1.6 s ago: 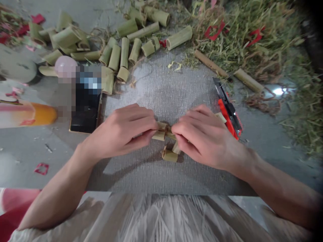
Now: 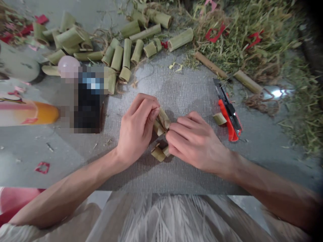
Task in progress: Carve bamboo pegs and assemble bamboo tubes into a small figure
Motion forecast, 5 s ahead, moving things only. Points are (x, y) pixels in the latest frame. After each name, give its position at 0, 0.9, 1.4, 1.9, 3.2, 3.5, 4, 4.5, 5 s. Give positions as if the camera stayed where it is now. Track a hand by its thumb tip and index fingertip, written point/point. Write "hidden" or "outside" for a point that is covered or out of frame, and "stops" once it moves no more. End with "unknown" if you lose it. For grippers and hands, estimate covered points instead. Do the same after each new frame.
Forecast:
bamboo tube figure strung with twine: (165, 134) (167, 134) (166, 134) (167, 135) (173, 137) (172, 136) (174, 140) (174, 140) (174, 137)
left hand: (157, 107)/(160, 116) (155, 108)/(158, 116) (157, 111)/(161, 118) (155, 113)/(160, 120) (167, 124)/(164, 125) (164, 127)/(164, 124) (160, 128)/(166, 115) (164, 125)/(164, 117) (162, 124)/(162, 116)
right hand: (172, 135)/(173, 144) (174, 132)/(177, 142) (172, 131)/(176, 141) (172, 133)/(175, 142) (176, 123)/(178, 130) (177, 124)/(178, 132) (172, 128)/(172, 129) (174, 128)/(174, 123) (169, 134)/(180, 133)

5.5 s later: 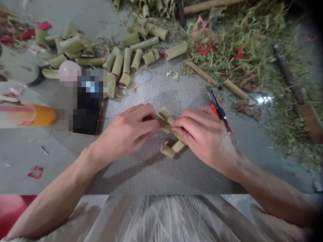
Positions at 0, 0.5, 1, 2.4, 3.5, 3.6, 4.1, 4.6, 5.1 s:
bamboo tube figure strung with twine: (173, 133) (175, 134) (175, 129) (179, 131) (179, 130) (178, 130) (178, 129) (176, 128) (176, 127)
left hand: (156, 126)/(156, 134) (155, 133)/(159, 140) (158, 129)/(158, 134) (166, 132)/(160, 123) (162, 129)/(166, 124) (161, 128)/(166, 124) (164, 129)/(166, 123) (165, 128)/(164, 119) (164, 132)/(165, 121)
right hand: (176, 124)/(177, 132) (178, 125)/(179, 133) (179, 123)/(179, 130) (173, 125)/(169, 131) (173, 127)/(171, 132) (172, 127)/(170, 132) (176, 123)/(169, 130) (175, 133)/(165, 138) (175, 132)/(166, 133)

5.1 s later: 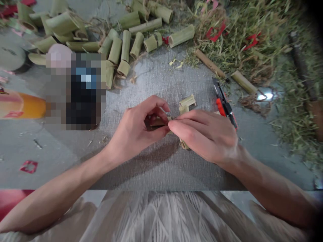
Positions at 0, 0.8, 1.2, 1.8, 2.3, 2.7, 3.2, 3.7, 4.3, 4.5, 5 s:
left hand: (165, 127)/(167, 115) (158, 127)/(168, 117) (159, 126)/(169, 119) (159, 119)/(167, 117) (167, 122)/(170, 124) (163, 120)/(169, 126) (161, 119)/(161, 130) (158, 123)/(149, 134) (154, 124)/(157, 128) (160, 127)/(165, 122) (163, 122)/(163, 124)
right hand: (178, 128)/(168, 128) (177, 118)/(174, 121) (175, 120)/(172, 128) (178, 118)/(174, 127) (178, 123)/(171, 129) (179, 122)/(172, 130) (186, 124)/(181, 131) (189, 122)/(182, 129) (186, 121)/(180, 125) (182, 123)/(180, 127) (182, 122)/(181, 130)

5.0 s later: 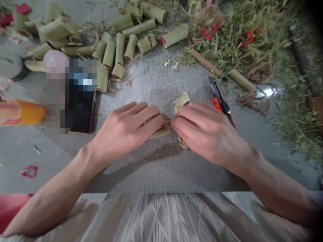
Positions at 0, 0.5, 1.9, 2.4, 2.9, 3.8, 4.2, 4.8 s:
bamboo tube figure strung with twine: (173, 124) (173, 123) (175, 122) (176, 120) (177, 118) stops
red utility knife: (222, 104) (222, 104) (222, 104) (222, 104) (230, 116) (194, 137) stops
left hand: (158, 124)/(159, 126) (160, 123)/(151, 132) (163, 129)/(164, 126) (162, 125)/(164, 132) (161, 126)/(162, 131) (161, 125)/(163, 131) (164, 132)/(168, 138) (164, 132)/(165, 144)
right hand: (178, 123)/(178, 131) (179, 123)/(179, 133) (169, 125)/(168, 130) (195, 107)/(195, 109) (223, 112)/(227, 111) (190, 137)/(194, 137) (189, 135)/(190, 132) (189, 136)/(191, 136)

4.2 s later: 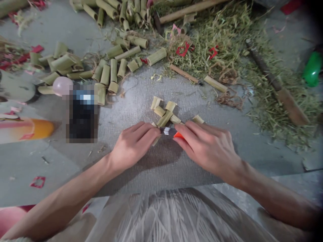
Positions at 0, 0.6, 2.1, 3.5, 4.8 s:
red utility knife: (181, 135) (180, 136) (191, 138) (200, 121) (180, 134)
short twine offcut: hidden hidden (150, 128) (122, 105) (126, 111)
left hand: (155, 133)/(159, 138) (155, 133)/(157, 143) (153, 128)/(154, 131) (124, 112)/(131, 108) (158, 129)/(155, 140)
right hand: (177, 134)/(179, 131) (177, 134)/(180, 135) (187, 138)/(189, 137) (192, 121)/(196, 117) (178, 133)/(180, 133)

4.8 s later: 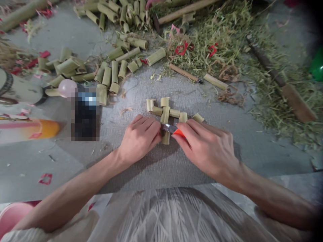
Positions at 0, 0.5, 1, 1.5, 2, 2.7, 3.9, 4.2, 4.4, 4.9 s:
bamboo tube figure strung with twine: (165, 116) (164, 118) (165, 116) (162, 116) (160, 118) (160, 118) (157, 121) stops
red utility knife: (180, 132) (211, 114) (206, 114) (203, 115) (213, 92) (208, 92) (215, 94) stops
left hand: (158, 128)/(155, 138) (149, 125)/(150, 133) (162, 134)/(169, 126) (158, 124)/(165, 124) (161, 138)/(158, 136) (164, 141)/(157, 132) (159, 129)/(153, 118) stops
right hand: (178, 132)/(180, 132) (202, 113)/(202, 109) (197, 114)/(199, 111) (195, 115)/(196, 112) (208, 95)/(210, 93) (201, 91)/(201, 86) (161, 120)/(163, 121) (162, 115)/(164, 118) stops

